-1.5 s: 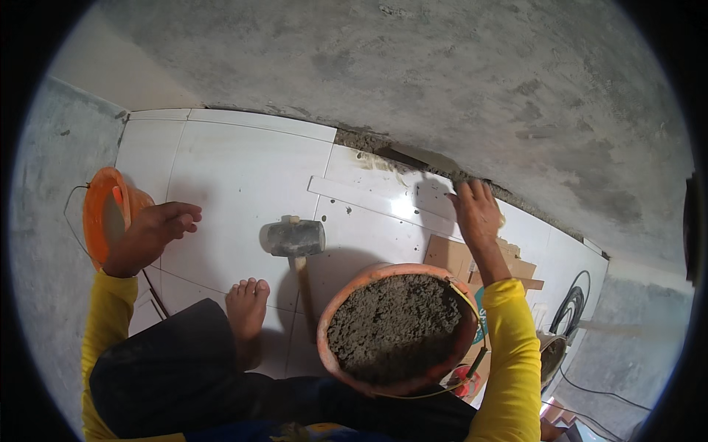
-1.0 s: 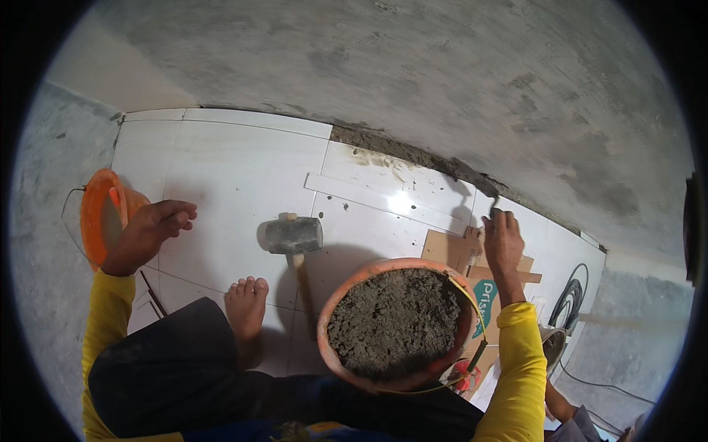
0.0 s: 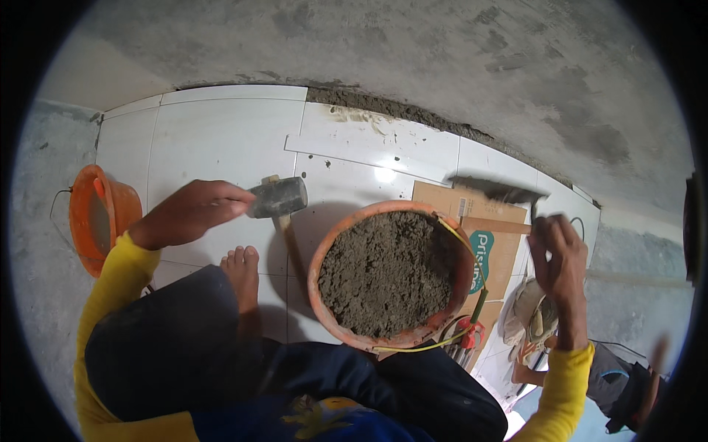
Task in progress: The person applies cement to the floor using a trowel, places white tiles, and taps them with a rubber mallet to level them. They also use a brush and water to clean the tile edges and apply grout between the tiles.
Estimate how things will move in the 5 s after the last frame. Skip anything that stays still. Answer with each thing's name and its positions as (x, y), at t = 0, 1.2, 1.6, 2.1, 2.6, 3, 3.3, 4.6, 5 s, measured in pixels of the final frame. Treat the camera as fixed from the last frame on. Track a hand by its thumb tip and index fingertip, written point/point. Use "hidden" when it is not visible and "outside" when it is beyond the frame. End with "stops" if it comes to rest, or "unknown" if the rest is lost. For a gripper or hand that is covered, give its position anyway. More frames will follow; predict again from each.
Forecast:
cement-coated trowel with long wooden handle: (513, 197) (412, 294) (457, 289) (433, 302) (458, 283) (405, 293) (416, 279) (457, 251) (469, 135)
left hand: (239, 210)/(247, 203) (305, 253)/(330, 252) (307, 246)/(326, 249) (309, 250)/(327, 253) (304, 246)/(323, 248) (306, 252)/(326, 251) (304, 249)/(325, 249) (275, 219)/(289, 230) unknown
right hand: (529, 237)/(536, 225) (412, 316)/(420, 322) (445, 329)/(460, 324) (446, 333)/(457, 337) (467, 326)/(477, 322) (412, 316)/(419, 318) (438, 319)/(448, 314) (488, 272)/(491, 279) (489, 167)/(495, 163)

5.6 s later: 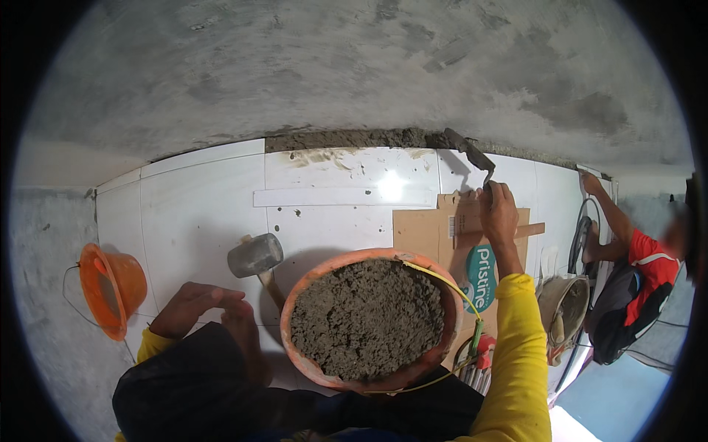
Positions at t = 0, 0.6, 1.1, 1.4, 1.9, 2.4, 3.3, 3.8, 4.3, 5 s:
cement-coated trowel with long wooden handle: (478, 158) (470, 151) (474, 166) (392, 184) (428, 162) (395, 175) (446, 171) (452, 167) (384, 134) (402, 161)
right hand: (477, 192)/(485, 185) (478, 186)/(485, 177) (475, 191)/(481, 192) (421, 214)/(427, 208) (444, 193)/(452, 191) (414, 189)/(409, 205) (457, 187)/(459, 202) (460, 197)/(469, 195) (414, 156)/(420, 146) (435, 165)/(443, 159)

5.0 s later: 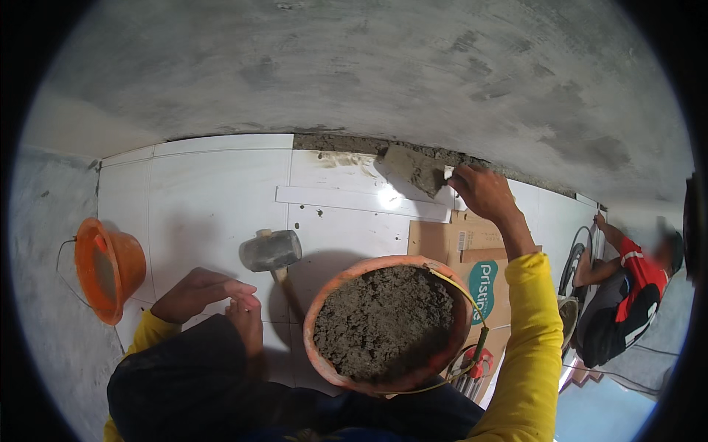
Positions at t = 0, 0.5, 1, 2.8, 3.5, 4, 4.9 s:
cement-coated trowel with long wooden handle: (423, 175) (463, 171) (450, 171) (467, 184) (499, 196) (352, 164) (412, 161)
left hand: (236, 290)/(253, 290) (234, 288)/(252, 295) (231, 289)/(250, 295) (229, 289)/(248, 296) (233, 296)/(251, 299) (231, 298)/(249, 297) (225, 297)/(242, 299)
right hand: (454, 182)/(461, 178) (486, 175)/(490, 175) (478, 178)/(484, 182) (479, 214)/(488, 206) (504, 222)/(510, 217) (385, 180)/(394, 174) (434, 163)/(446, 163)

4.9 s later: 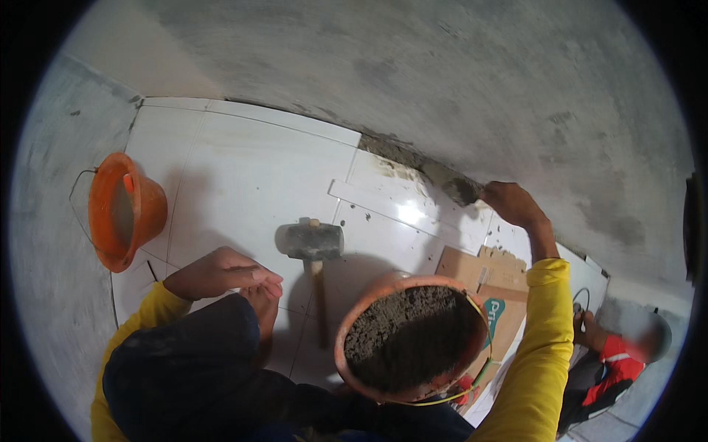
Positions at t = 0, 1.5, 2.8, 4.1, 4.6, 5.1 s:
cement-coated trowel with long wooden handle: (458, 188) hidden (548, 397) stops
narrow white tile strip with brown back: (396, 211) (388, 218) (498, 299) (508, 320) (506, 327) (503, 331)
shiny trowel with pale handle: hidden hidden (552, 409) (549, 384) (548, 386) (543, 393)
left hand: (263, 277)/(277, 282) (312, 217)/(315, 211) (523, 346)/(526, 311) (540, 345)/(536, 338) (538, 349)/(534, 342) (535, 351)/(530, 344)
right hand: (481, 197)/(489, 198) (460, 241)/(464, 224) (493, 394)/(508, 388) (527, 377)/(527, 380) (529, 381)/(528, 385) (525, 389)/(529, 388)

